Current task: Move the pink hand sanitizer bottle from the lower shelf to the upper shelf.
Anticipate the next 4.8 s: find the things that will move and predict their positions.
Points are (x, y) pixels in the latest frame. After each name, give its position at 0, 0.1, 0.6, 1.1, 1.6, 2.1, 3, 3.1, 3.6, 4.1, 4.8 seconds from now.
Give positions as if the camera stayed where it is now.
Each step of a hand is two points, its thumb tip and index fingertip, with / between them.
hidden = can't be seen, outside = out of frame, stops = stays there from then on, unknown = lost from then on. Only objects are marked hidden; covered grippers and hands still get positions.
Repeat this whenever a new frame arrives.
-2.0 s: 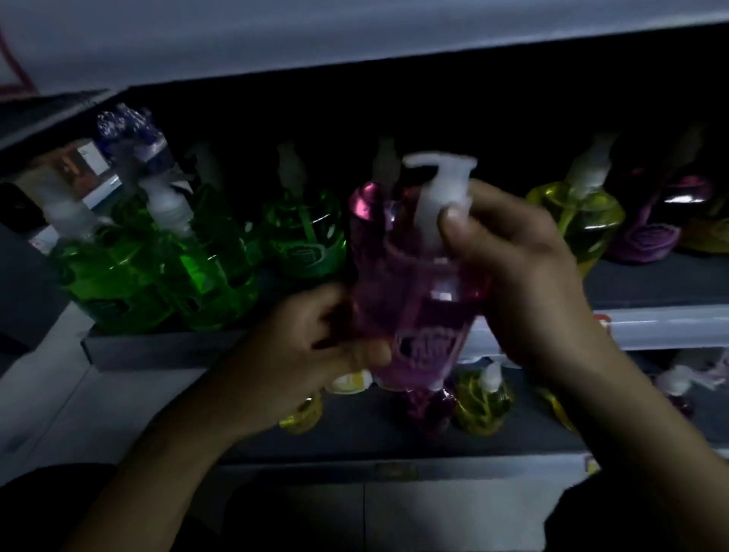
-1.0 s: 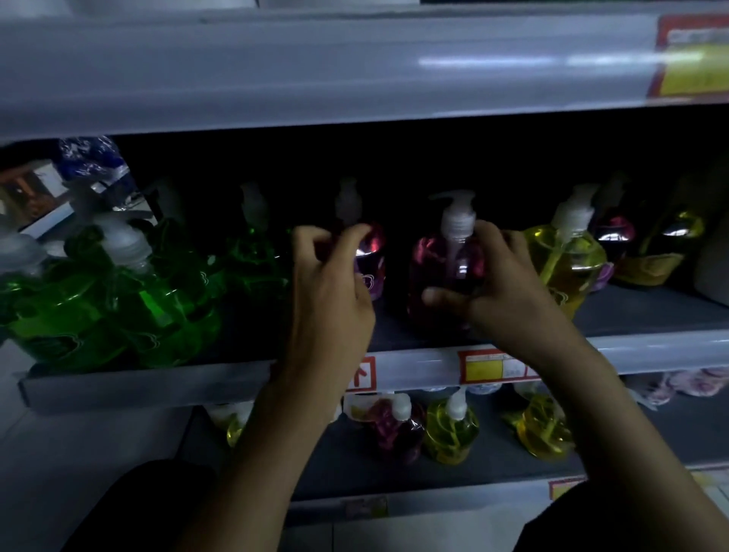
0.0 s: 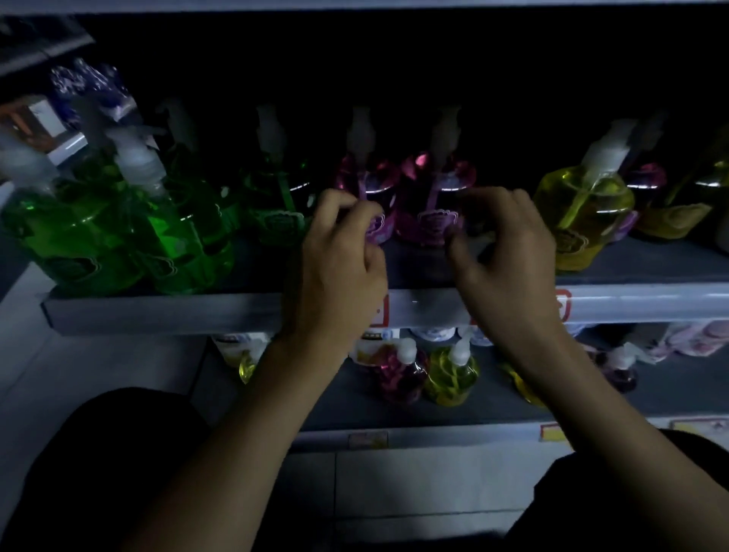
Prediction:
pink sanitizer pump bottle: (402, 373) (402, 373) (395, 371) (376, 390) (416, 371) (388, 220) (421, 220) (431, 216) (437, 226) (382, 226) (381, 225)
pink sanitizer pump bottle: (367, 191) (367, 191) (367, 191) (367, 191) (367, 191) (367, 191) (367, 191) (367, 191) (367, 191) (347, 162) (354, 177)
left hand: (362, 237)/(380, 210) (388, 285)/(393, 304) (350, 400)/(343, 401) (349, 398)/(363, 363) (393, 416)/(437, 376) (418, 295)/(375, 207) (435, 289)/(389, 175) (451, 285)/(399, 179) (330, 203)/(368, 150) (340, 198)/(365, 187) (330, 189)/(330, 207)
right hand: (457, 228)/(458, 196) (436, 290)/(423, 287) (398, 369)/(413, 335) (382, 395)/(385, 375) (426, 276)/(408, 246) (372, 257)/(393, 185) (402, 252)/(409, 195) (406, 240)/(415, 182) (416, 265)/(448, 167) (374, 252)/(401, 151) (360, 267)/(398, 162)

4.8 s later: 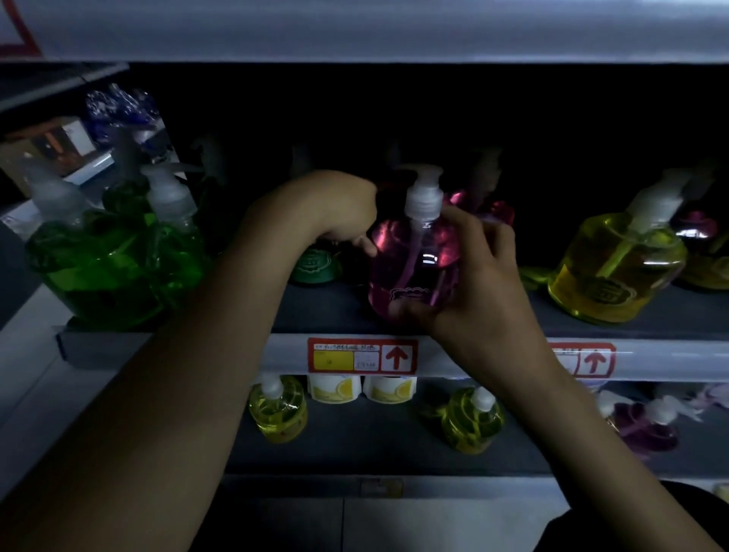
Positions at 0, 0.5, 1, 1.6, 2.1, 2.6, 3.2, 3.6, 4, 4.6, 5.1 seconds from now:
pink sanitizer pump bottle: (695, 230) (695, 230) (695, 230) (695, 230) (663, 244) outside (582, 241) (548, 236) (577, 229) stops
yellow sanitizer pump bottle: (616, 265) (616, 265) (616, 265) (616, 265) (627, 252) (603, 239) (623, 220) (638, 206) (605, 242) (692, 252) (692, 252)
left hand: (360, 227)/(358, 244) (352, 213)/(364, 230) (339, 197)/(368, 211) (601, 326)/(630, 313) (645, 276)/(680, 202) (619, 241)/(631, 220) (488, 228)/(500, 217) (487, 233)/(497, 215) (564, 238)/(608, 187) (607, 248)/(666, 186) outside
right hand: (391, 312)/(435, 205) (388, 313)/(431, 206) (465, 302)/(477, 247) outside (676, 210)/(684, 225) outside (596, 185)/(615, 199) (573, 208)/(574, 233) (614, 219)/(609, 233) outside outside

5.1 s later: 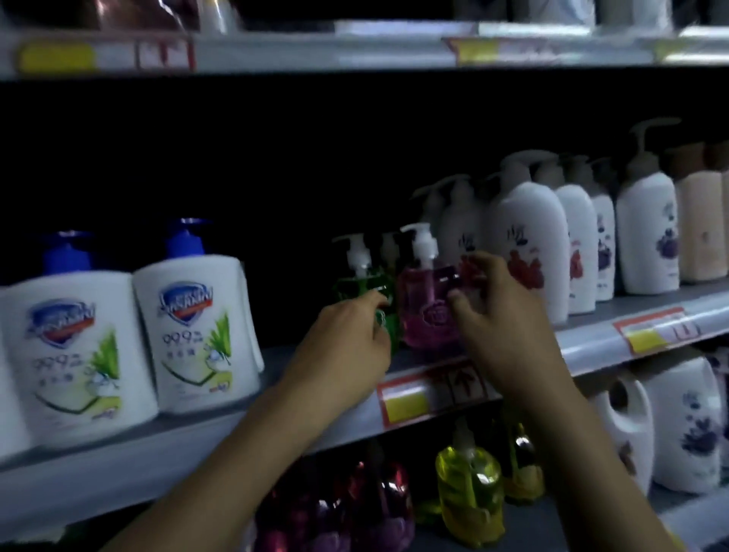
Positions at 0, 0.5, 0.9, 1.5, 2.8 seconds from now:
pink sanitizer pump bottle: (264, 535) (264, 535) (264, 535) hidden outside
pink sanitizer pump bottle: (431, 304) (431, 304) (423, 279) outside outside
left hand: (386, 322)/(395, 293) (399, 309)/(396, 279) (397, 277)/(378, 247) outside/(277, 539) outside/(261, 528)
right hand: (454, 293)/(466, 258) (426, 331)/(454, 256) (426, 327)/(458, 239) outside/(324, 479) outside/(316, 499)

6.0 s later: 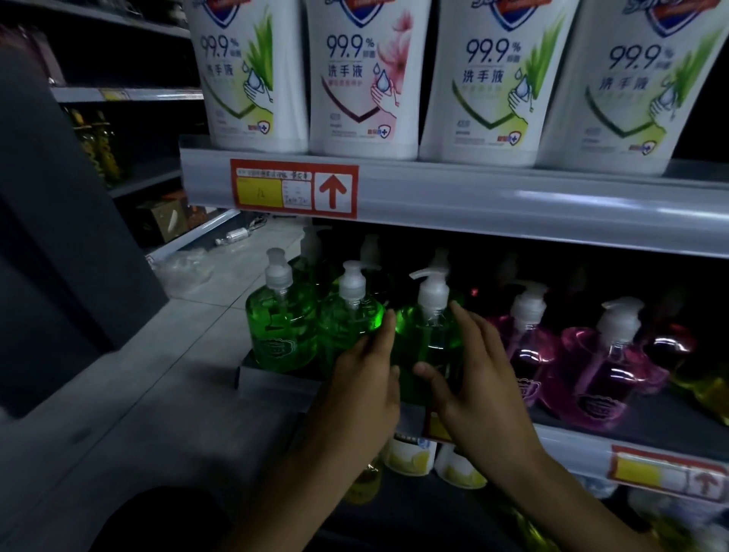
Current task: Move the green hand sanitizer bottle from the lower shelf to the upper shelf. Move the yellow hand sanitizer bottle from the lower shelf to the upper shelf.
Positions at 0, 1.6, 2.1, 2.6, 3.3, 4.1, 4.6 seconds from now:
green sanitizer pump bottle: (431, 341) (412, 346) (421, 349) (429, 352) stops
left hand: (392, 345)/(395, 298) (368, 353)/(377, 292) unknown
right hand: (414, 365)/(447, 297) (437, 326)/(428, 311) unknown

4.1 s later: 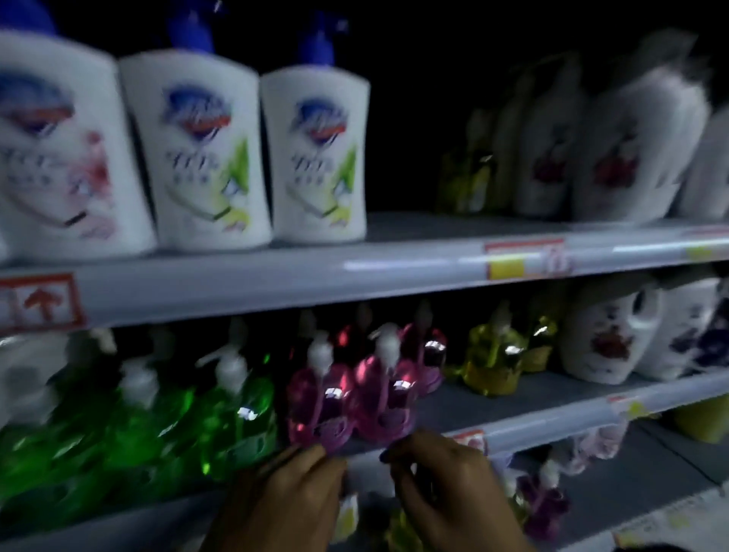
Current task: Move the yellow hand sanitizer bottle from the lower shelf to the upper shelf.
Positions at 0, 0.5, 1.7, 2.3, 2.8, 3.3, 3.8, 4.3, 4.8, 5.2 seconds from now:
yellow sanitizer pump bottle: (494, 357) (494, 357) (494, 357) (494, 357) (494, 357) (494, 357) (494, 357) (497, 358) (508, 371) (558, 351)
yellow sanitizer pump bottle: (467, 180) (467, 180) (467, 180) (467, 180) (402, 180) (377, 177) (368, 188) stops
left hand: (342, 481)/(346, 493) (476, 187)/(490, 180) (437, 200)/(433, 198) (447, 215)/(432, 213) (406, 211)/(384, 191) (401, 219)/(387, 204) (483, 317)/(486, 286) (482, 375)/(482, 336) (505, 383)/(500, 342) (551, 367)/(542, 295)
right hand: (392, 467)/(381, 454) (521, 175)/(513, 141) (499, 183)/(501, 182) (485, 214)/(483, 194) (404, 220)/(410, 179) (386, 207)/(389, 189) (549, 302)/(538, 294) (516, 373)/(512, 354) (515, 397)/(527, 358) (565, 390)/(575, 333)

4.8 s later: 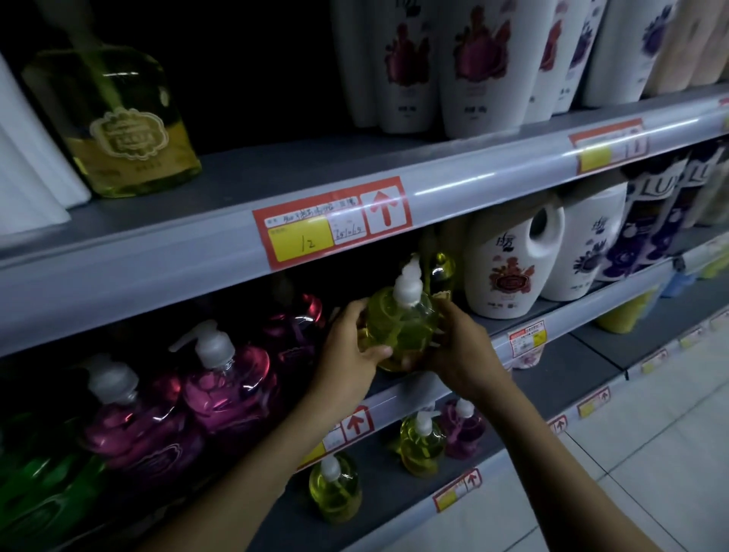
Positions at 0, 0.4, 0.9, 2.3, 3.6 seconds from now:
yellow sanitizer pump bottle: (400, 327) (413, 326) (355, 55) (265, 125) (214, 114)
yellow sanitizer pump bottle: (439, 271) (439, 271) (439, 271) (439, 271) (435, 285)
left hand: (389, 348)/(382, 300) (391, 359)/(373, 264) (266, 54)/outside (114, 159)/(127, 29) (416, 293)/(420, 302)
right hand: (403, 360)/(420, 309) (397, 396)/(425, 306) (279, 110)/outside (233, 139)/(184, 21) (441, 321)/(448, 286)

